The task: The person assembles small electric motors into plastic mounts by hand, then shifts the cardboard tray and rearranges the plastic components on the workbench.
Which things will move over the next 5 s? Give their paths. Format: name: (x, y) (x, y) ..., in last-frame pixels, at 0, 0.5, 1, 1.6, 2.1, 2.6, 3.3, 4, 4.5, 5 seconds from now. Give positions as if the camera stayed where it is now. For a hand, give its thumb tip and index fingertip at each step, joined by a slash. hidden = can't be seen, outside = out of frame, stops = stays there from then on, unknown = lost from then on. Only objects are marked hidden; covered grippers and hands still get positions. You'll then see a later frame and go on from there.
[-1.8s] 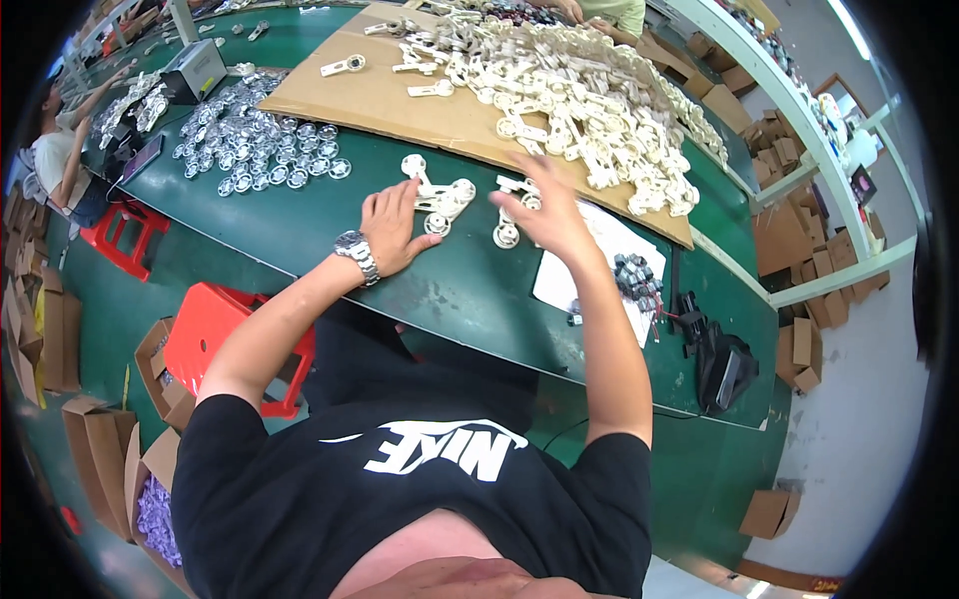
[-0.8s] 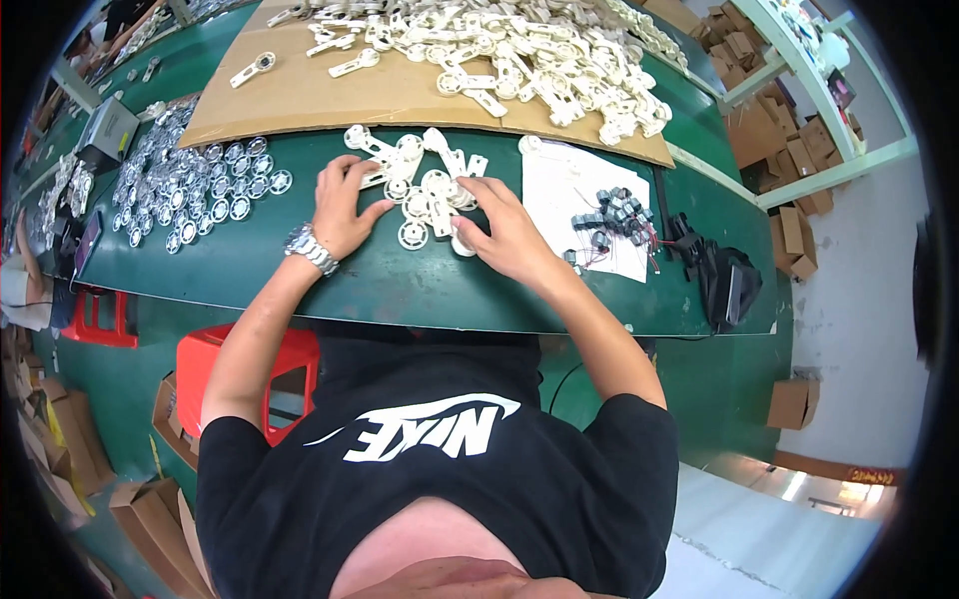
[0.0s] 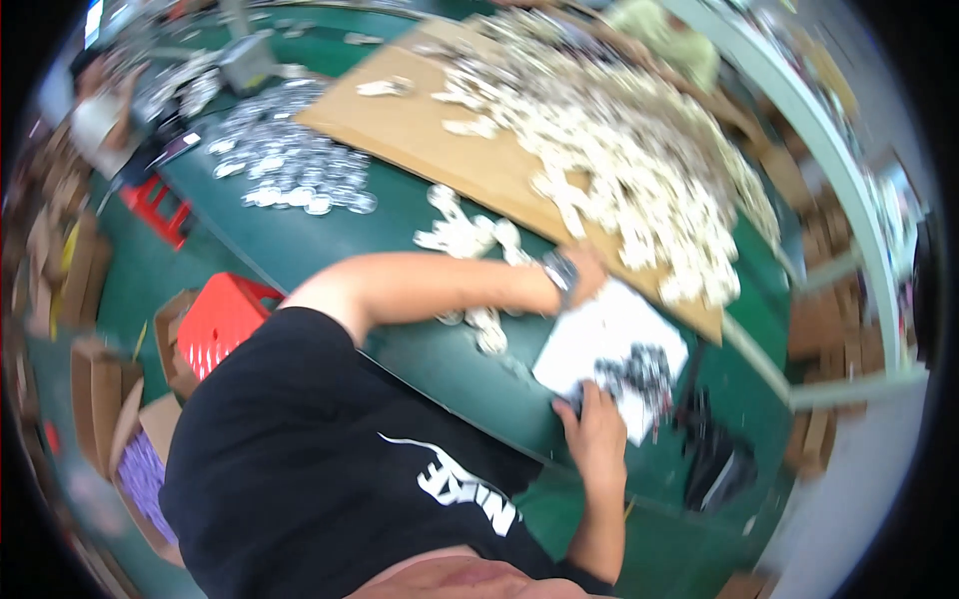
cream plastic mount: hidden (628, 255) (598, 185) (568, 164) (570, 162) (575, 185) (580, 199) (573, 185) (579, 206) (581, 202)
small electric motor with wires: (577, 398) (604, 399) (639, 299) (626, 216) (592, 231) (615, 220) (597, 222) (590, 211) (592, 228) (597, 227)
cream plastic mount: (596, 300) (585, 334) stops
left hand: (586, 286)/(585, 278) (615, 270)/(610, 249) (594, 203)/(594, 183) (566, 156)/(589, 155) (562, 153)/(587, 146) (574, 194)/(589, 176) (579, 213)/(594, 195) (574, 199)/(590, 177) (576, 218)/(594, 200) (576, 216)/(591, 195)
right hand: (562, 405)/(586, 389) (599, 401)/(601, 389) (630, 304)/(649, 273) (612, 223)/(627, 205) (579, 238)/(590, 216) (603, 231)/(618, 212) (596, 233)/(605, 213) (587, 223)/(597, 211) (592, 228)/(580, 204) (587, 229)/(575, 209)

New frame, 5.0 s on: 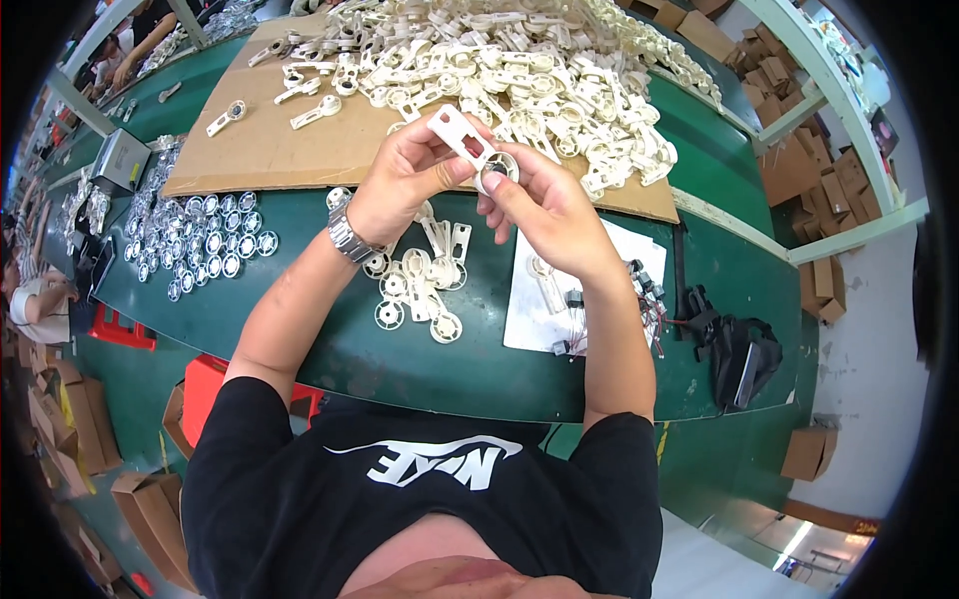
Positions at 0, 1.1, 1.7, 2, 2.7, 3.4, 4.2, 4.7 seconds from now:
cream plastic mount: hidden (406, 141) (419, 135) (427, 170) (418, 186) (423, 178) (428, 192) (438, 188)
small electric motor with wires: hidden hidden hidden hidden hidden hidden (607, 296) (545, 227)
cream plastic mount: (545, 282) (545, 282) (545, 282) (541, 263) (480, 263) stops
left hand: (471, 167)/(481, 135) (286, 96)/(281, 71) (422, 131)/(425, 111) (475, 159)/(467, 140) (471, 155)/(495, 146) (458, 145)/(469, 144) (469, 150)/(477, 156) (465, 150)/(478, 159)
right hand: (487, 176)/(471, 157) (553, 198)/(538, 176) (554, 271)/(559, 253) (527, 264)/(543, 239) (564, 350)/(581, 337) (596, 242)/(612, 245) (602, 283)/(606, 284) (536, 236)/(547, 216)

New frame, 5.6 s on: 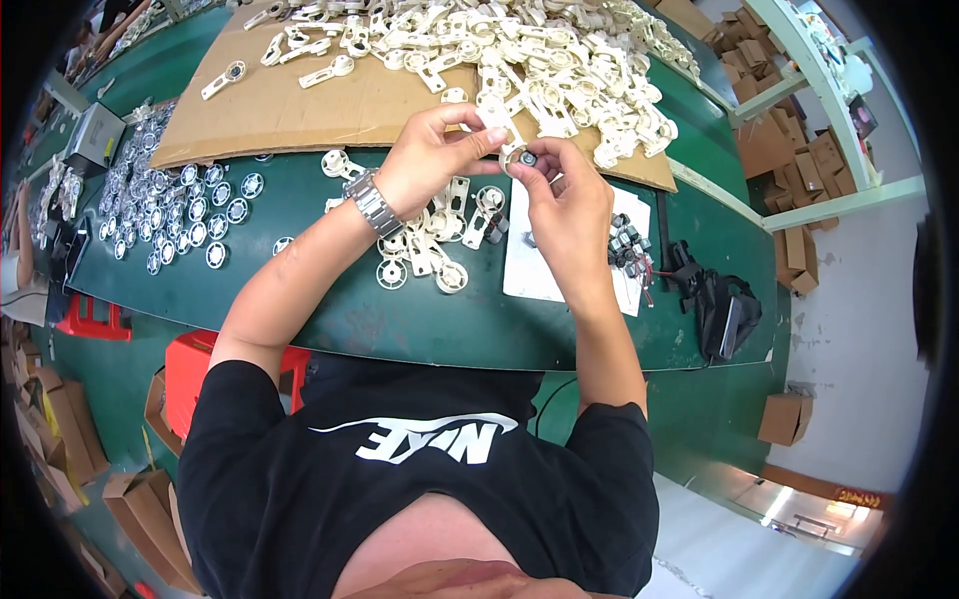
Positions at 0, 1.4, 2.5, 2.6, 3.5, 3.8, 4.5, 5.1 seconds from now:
cardboard tray piled with plastic mounts: (412, 67) (412, 67) (412, 67) (412, 67) (285, 73) (259, 101) (266, 38) (347, 57)
left hand: (497, 133)/(501, 138) (497, 139)/(507, 130) (328, 33)/(329, 23) (290, 28)/(292, 9) (272, 126)/(258, 99) (334, 112)/(313, 88) (318, 174)/(324, 155) (254, 105)/(232, 109)
right hand: (518, 169)/(535, 155) (529, 156)/(517, 140) (602, 178)/(587, 169) (611, 183)/(596, 177) (327, 141)/(312, 75) (284, 108)/(264, 87) (375, 63)/(395, 51) (324, 134)/(333, 112)

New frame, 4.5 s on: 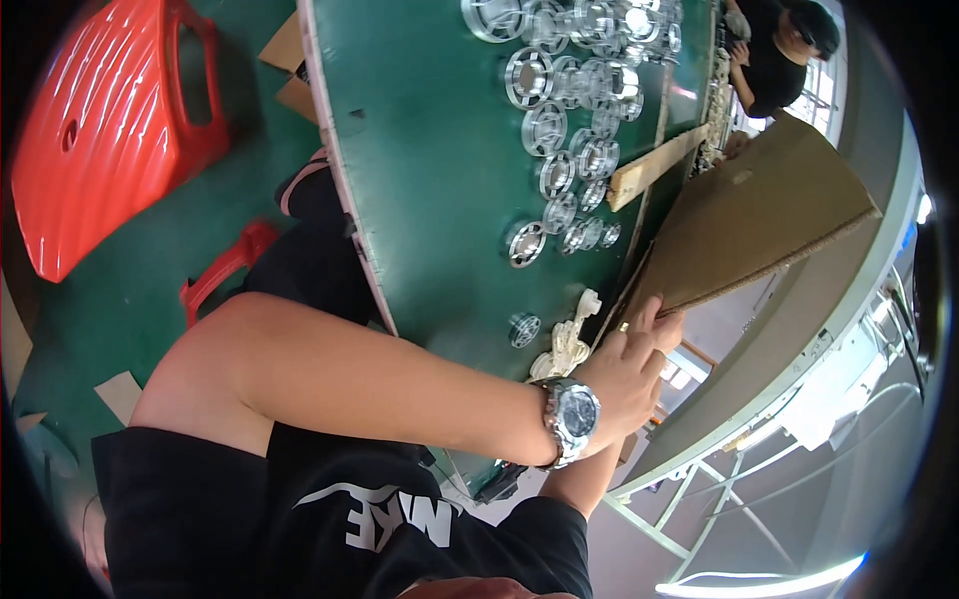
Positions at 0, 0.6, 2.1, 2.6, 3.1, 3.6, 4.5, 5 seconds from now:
cardboard tray piled with plastic mounts: (727, 240) (673, 288) (620, 263) (620, 280) (611, 301) (628, 279) (637, 275) (616, 293)
left hand: (633, 400)/(635, 374) (673, 214)/(668, 147) (602, 66)/(602, 63) (607, 88)/(600, 81) (606, 121)/(602, 112) (647, 33)/(638, 26) (636, 36)/(627, 32) (601, 53)/(592, 51)
right hand: (658, 294)/(660, 299) (605, 254)/(622, 256) (583, 351)/(583, 342) (599, 363)/(599, 357) (611, 374)/(611, 367) (506, 374)/(504, 365) (613, 375)/(613, 363) (611, 378)/(610, 373)

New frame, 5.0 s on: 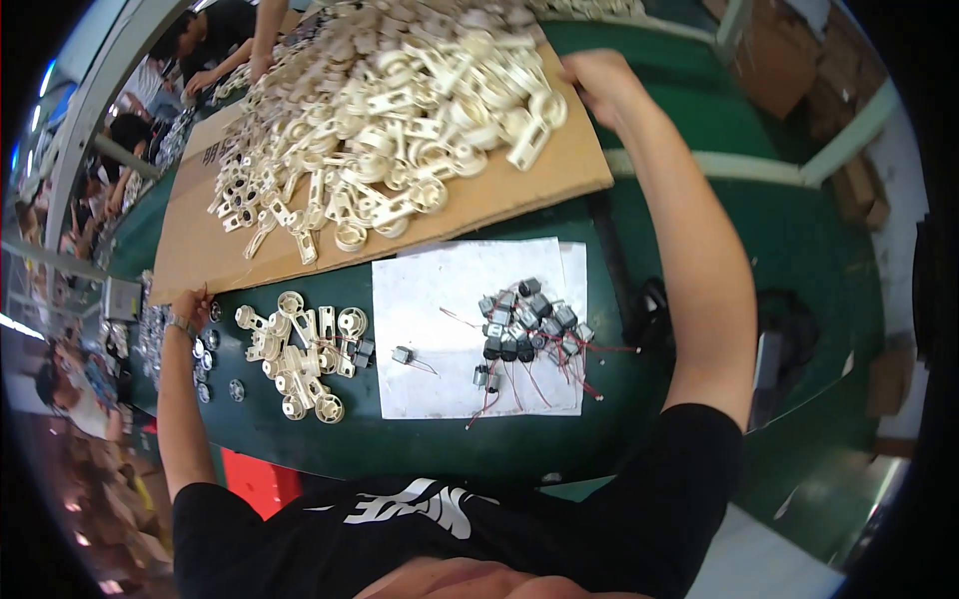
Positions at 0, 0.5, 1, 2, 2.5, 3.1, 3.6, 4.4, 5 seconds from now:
cardboard tray piled with plastic mounts: (360, 150) (354, 159) (336, 166) (319, 162) (332, 153) (326, 164) (298, 164) (323, 150) (357, 137)
left hand: (203, 282)/(204, 288) (220, 280)/(222, 288) (219, 278)/(223, 291) (216, 278)/(219, 283) (209, 264)/(209, 263) (231, 268)/(237, 283) (225, 267)/(234, 278) (216, 260)/(212, 269) (240, 249)/(251, 264)
right hand: (557, 65)/(553, 67) (599, 98)/(588, 86) (596, 107)/(584, 107) (604, 105)/(593, 103) (640, 94)/(628, 93) (642, 105)/(624, 109) (643, 137)/(630, 131) (674, 106)/(681, 105) (713, 137)/(704, 129)

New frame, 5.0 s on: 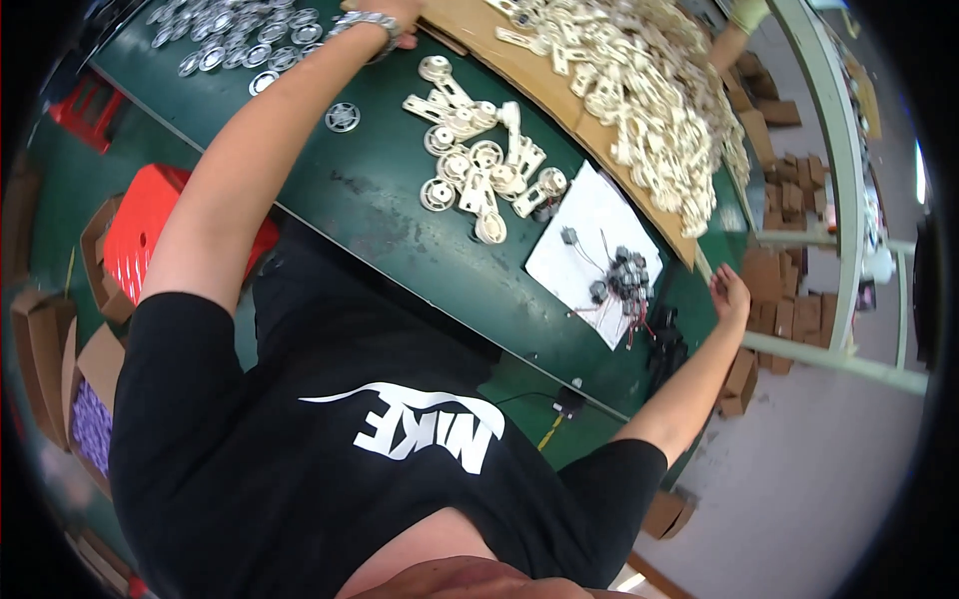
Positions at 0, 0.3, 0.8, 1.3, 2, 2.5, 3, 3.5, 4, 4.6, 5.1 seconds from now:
cardboard tray piled with plastic mounts: (577, 52) (574, 60) (559, 41) (525, 13) (525, 13) outside outside (561, 30) stops
cluster of cream plastic mounts: (474, 151) (474, 151) (474, 151) (474, 151) (474, 151) (474, 151) (474, 151) (474, 151) (454, 148) (467, 152) (464, 152)
cream plastic mount: (541, 190) (541, 190) (541, 190) (541, 190) (541, 190) (541, 190) (541, 190) (541, 190) (531, 195) (518, 201) (518, 202)
left hand: (417, 4)/(399, 21) outside/(396, 7) (427, 6)/(417, 27) (441, 33)/(417, 45) (434, 33)/(424, 44) (441, 43)/(435, 44) (436, 45)/(434, 43) (434, 56)/(442, 42) (426, 89)/(454, 71) (454, 86)/(471, 69) (457, 86)/(477, 74)
right hand: (725, 270)/(721, 262) (703, 259)/(701, 251) (706, 245)/(698, 247) (730, 254)/(735, 253) (578, 149)/(585, 114) (595, 139)/(591, 118) (594, 140)/(599, 122) (546, 158)/(552, 140) (465, 177)/(498, 135) (521, 153)/(550, 121) (513, 136)/(529, 116)

